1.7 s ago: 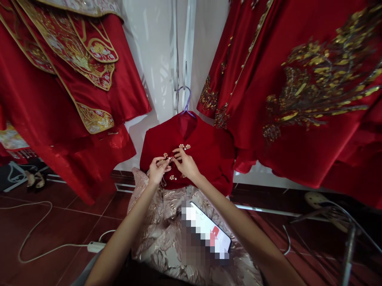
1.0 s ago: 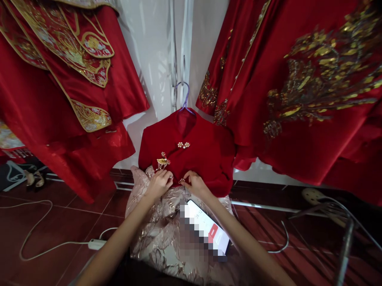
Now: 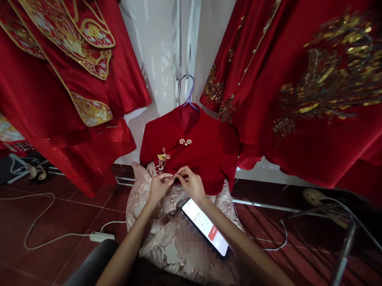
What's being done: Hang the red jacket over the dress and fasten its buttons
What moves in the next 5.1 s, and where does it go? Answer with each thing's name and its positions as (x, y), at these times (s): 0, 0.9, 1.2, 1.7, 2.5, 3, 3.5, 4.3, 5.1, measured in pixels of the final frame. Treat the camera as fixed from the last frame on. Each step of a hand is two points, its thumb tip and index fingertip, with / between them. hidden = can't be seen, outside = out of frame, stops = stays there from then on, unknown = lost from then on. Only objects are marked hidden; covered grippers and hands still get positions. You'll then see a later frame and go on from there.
left hand: (174, 180)/(174, 177) (174, 184)/(175, 175) (171, 186)/(175, 178) (173, 185)/(175, 177) (174, 183)/(173, 182) (172, 182)/(173, 178) (174, 184)/(173, 183) (170, 155)/(169, 156) (192, 145)/(193, 146)
right hand: (179, 176)/(178, 175) (183, 187)/(178, 175) (180, 181)/(178, 172) (178, 183)/(178, 175) (178, 183)/(177, 177) (177, 183)/(176, 178) (178, 184)/(177, 177) (184, 186)/(182, 174) (207, 174)/(205, 164)

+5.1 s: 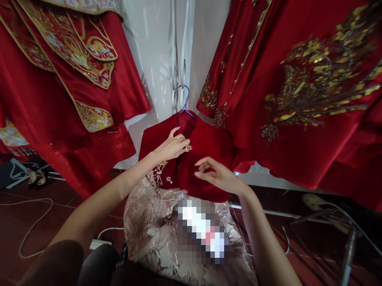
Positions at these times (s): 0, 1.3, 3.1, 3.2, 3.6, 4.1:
pale pink brocade dress: (169, 227) (169, 227) (170, 213) (169, 214) (171, 207) (170, 209)
left hand: (187, 149)/(188, 150) (177, 141)/(179, 135) (148, 154)/(146, 157) (159, 153)/(158, 155) (178, 161)/(177, 160) (176, 163)/(176, 162)

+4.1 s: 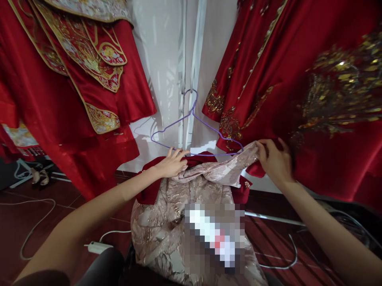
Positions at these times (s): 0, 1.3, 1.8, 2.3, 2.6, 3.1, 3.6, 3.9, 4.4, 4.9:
red velvet jacket: (194, 160) (194, 160) (194, 160) (150, 179) (151, 151) (174, 159) (170, 157) (175, 148) (176, 152) (185, 152)
pale pink brocade dress: (179, 213) (183, 207) (185, 207) (186, 208) (188, 207) (191, 211) (178, 232) stops
left hand: (185, 166)/(184, 166) (154, 145)/(156, 147) (164, 141)/(162, 133) (149, 156)/(148, 159) (161, 115)/(159, 118) (185, 131)/(180, 130) (177, 139)/(171, 139) (173, 136)/(168, 135) (174, 138)/(172, 135) (176, 138)/(172, 136)
right hand: (260, 147)/(255, 142) (231, 126)/(233, 128) (229, 128)/(230, 133) (230, 128)/(230, 133) (229, 128)/(230, 133) (226, 117)/(227, 131) unknown

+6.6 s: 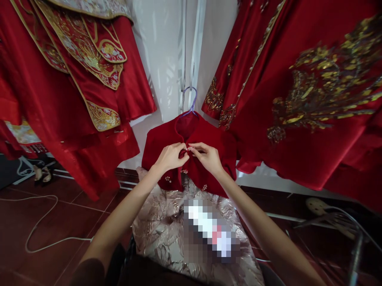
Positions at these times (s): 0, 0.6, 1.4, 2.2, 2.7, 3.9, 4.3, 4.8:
red velvet jacket: (192, 162) (192, 160) (193, 155) (196, 148) (196, 158) (195, 154) stops
left hand: (187, 154)/(187, 153) (189, 153)/(188, 154) (184, 167)/(183, 163) (192, 157)/(194, 156) (186, 168)/(187, 170) (174, 166)/(171, 159) (174, 167)/(171, 159) (173, 161)/(173, 157)
right hand: (192, 150)/(189, 146) (193, 151)/(190, 144) (196, 178)/(197, 169) (237, 160)/(229, 158) (203, 219)/(187, 191) (188, 166)/(188, 160) (182, 164)/(182, 158) (176, 158)/(176, 155)

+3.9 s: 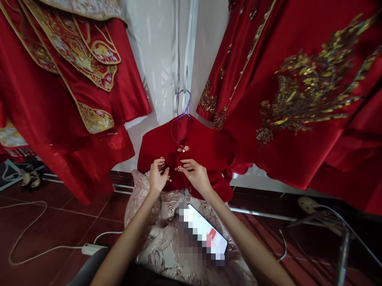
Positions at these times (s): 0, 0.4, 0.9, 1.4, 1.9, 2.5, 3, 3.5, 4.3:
left hand: (168, 168)/(165, 162) (168, 170)/(165, 162) (167, 164)/(166, 160) (165, 163)/(165, 161) (166, 183)/(174, 178) (167, 181)/(168, 180) (168, 183)/(168, 180) (169, 184)/(169, 180) (168, 189)/(167, 185)
right hand: (181, 169)/(181, 163) (175, 166)/(175, 161) (170, 161)/(170, 158) (170, 160)/(168, 157) (187, 182)/(185, 179) (186, 186)/(184, 180) (177, 184)/(177, 182) (173, 179)/(172, 178) (183, 191)/(182, 181)

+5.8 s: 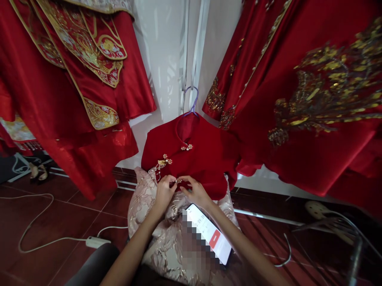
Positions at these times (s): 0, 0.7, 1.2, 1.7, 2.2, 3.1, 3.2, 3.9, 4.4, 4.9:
red velvet jacket: (191, 158) (191, 159) (191, 158) (192, 158) (195, 159) (195, 162) (195, 161) (189, 134) (149, 175) (148, 180)
pale pink brocade dress: (173, 228) (173, 228) (173, 228) (173, 228) (173, 228) (173, 228) (173, 228) (173, 228) (179, 205) (181, 205)
left hand: (176, 184)/(177, 182) (176, 183)/(174, 182) (181, 184)/(179, 183) (169, 161)/(168, 161) (190, 151)/(190, 147) (190, 149)/(194, 146) (185, 143)/(189, 137) (148, 128)/(150, 124) (152, 154)/(150, 148) (165, 129)/(162, 138)
right hand: (183, 189)/(180, 179) (181, 191)/(178, 182) (183, 190)/(181, 179) (184, 185)/(183, 176) (192, 180)/(197, 179) (201, 145)/(199, 139) (193, 132)/(188, 129) (217, 135)/(225, 141) (232, 126)/(236, 130) (234, 130)/(232, 131)

